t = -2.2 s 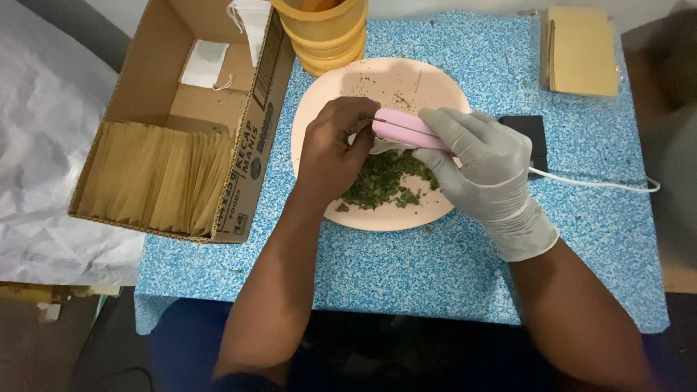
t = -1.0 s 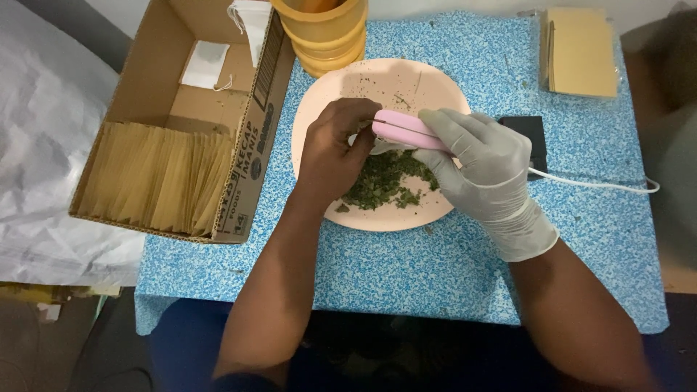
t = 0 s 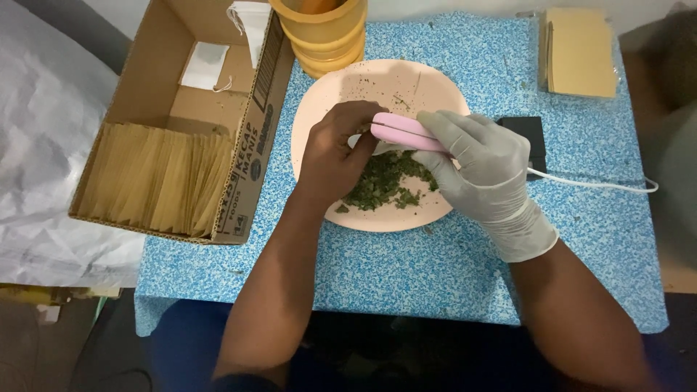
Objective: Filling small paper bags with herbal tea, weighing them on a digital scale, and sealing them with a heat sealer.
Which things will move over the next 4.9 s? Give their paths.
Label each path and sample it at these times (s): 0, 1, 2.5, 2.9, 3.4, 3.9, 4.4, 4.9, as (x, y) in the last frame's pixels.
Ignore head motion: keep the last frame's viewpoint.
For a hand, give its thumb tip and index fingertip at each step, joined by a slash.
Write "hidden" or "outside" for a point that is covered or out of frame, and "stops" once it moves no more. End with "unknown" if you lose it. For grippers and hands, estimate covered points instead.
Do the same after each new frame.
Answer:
pink heat sealer: (433, 138) (605, 118) (609, 173) stops
brown paper pouch: (365, 127) (369, 103) (369, 101) (374, 118) (360, 113) (170, 64) (162, 110) (156, 124)
left hand: (375, 132)/(383, 110) (349, 101)/(351, 90) (349, 101)/(351, 96) (337, 99)/(332, 85) (307, 94)/(328, 42) (128, 56)/(111, 52) (105, 107)/(94, 110) (104, 122)/(140, 117)
right hand: (413, 144)/(424, 115) (595, 128)/(609, 137) (404, 126)/(414, 95) (403, 133)/(409, 102) (408, 125)/(401, 91) (209, 61)/(177, 27) (187, 97)/(179, 100) (167, 117)/(186, 127)

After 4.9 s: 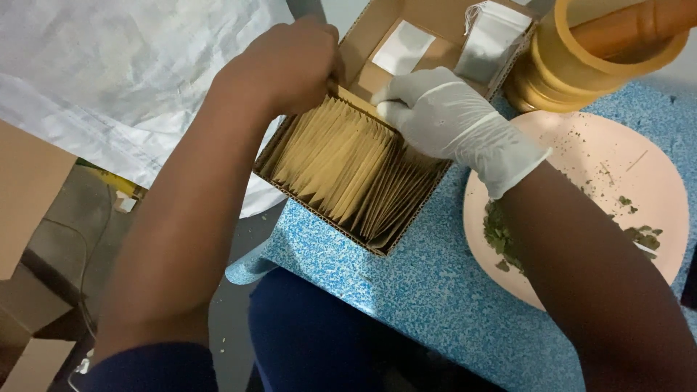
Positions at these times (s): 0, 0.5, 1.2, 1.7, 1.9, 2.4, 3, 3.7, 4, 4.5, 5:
left hand: (309, 81)/(338, 85) (297, 84)/(329, 92) (373, 58)/(416, 37) (584, 158)/(596, 135) (580, 171)/(590, 153) (598, 177)/(610, 161) (591, 186)/(607, 170) (601, 189)/(610, 172) (594, 186)/(608, 169) (597, 185)/(604, 168) (658, 200)/(652, 167)
right hand: (383, 105)/(385, 117) (380, 107)/(366, 109) (500, 98)/(479, 70) outside outside outside outside outside outside outside outside

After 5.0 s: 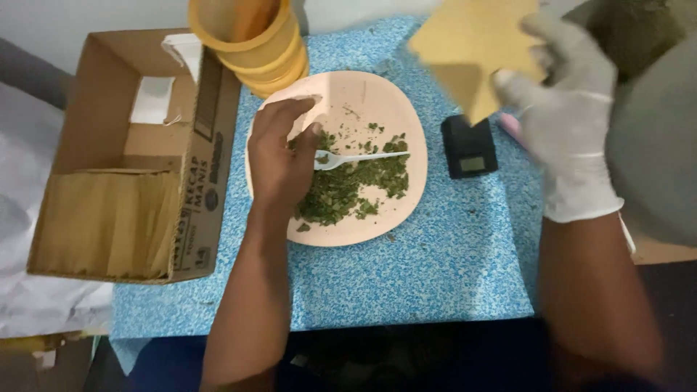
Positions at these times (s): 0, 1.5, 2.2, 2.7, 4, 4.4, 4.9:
brown paper pouch: (479, 49) (337, 124) (353, 86) (339, 92) (338, 134) (342, 135) (348, 135)
left hand: (316, 124)/(314, 101) (344, 139)/(317, 91) (338, 143)/(333, 112) (332, 142)/(333, 114) (329, 132)/(328, 124) (335, 136)/(331, 129) (334, 143)/(332, 123)
right hand: (507, 74)/(524, 20) (360, 132)/(367, 92) (360, 139)/(360, 103) (357, 137)/(356, 105) (348, 138)/(349, 133) (348, 140)/(359, 141) (350, 139)/(368, 141)

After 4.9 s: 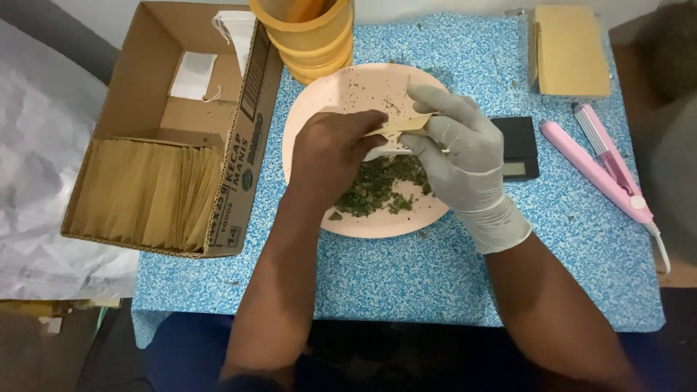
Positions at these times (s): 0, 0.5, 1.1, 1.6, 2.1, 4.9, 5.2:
brown paper pouch: (399, 126) (395, 129) (399, 122) (552, 43) (567, 44) hidden hidden
left hand: (382, 133)/(382, 113) (369, 131)/(374, 116) (375, 138)/(374, 123) (370, 117)/(368, 106) (370, 116)/(367, 105) (319, 99)/(308, 87) (297, 84)/(280, 53)
right hand: (400, 131)/(419, 134) (397, 133)/(410, 134) (431, 117)/(443, 80) (595, 31)/(590, 16) (598, 25)/(619, 18) unknown

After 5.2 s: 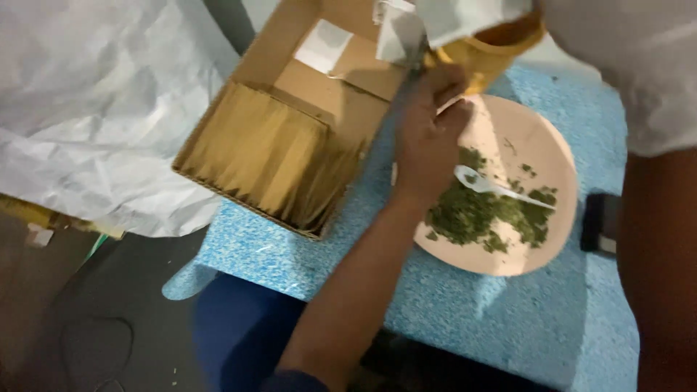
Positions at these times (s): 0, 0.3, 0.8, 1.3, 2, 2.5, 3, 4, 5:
white tea filter bag: hidden (549, 151) (529, 176) (533, 179) (536, 178) stops
left hand: (467, 104)/(457, 66) (511, 148)/(519, 114) (528, 166)/(525, 165) (543, 176)/(530, 167) (535, 164)/(521, 170) (537, 171)/(526, 172) (537, 164)/(505, 178) (550, 174)/(523, 179) (546, 173)/(523, 173)

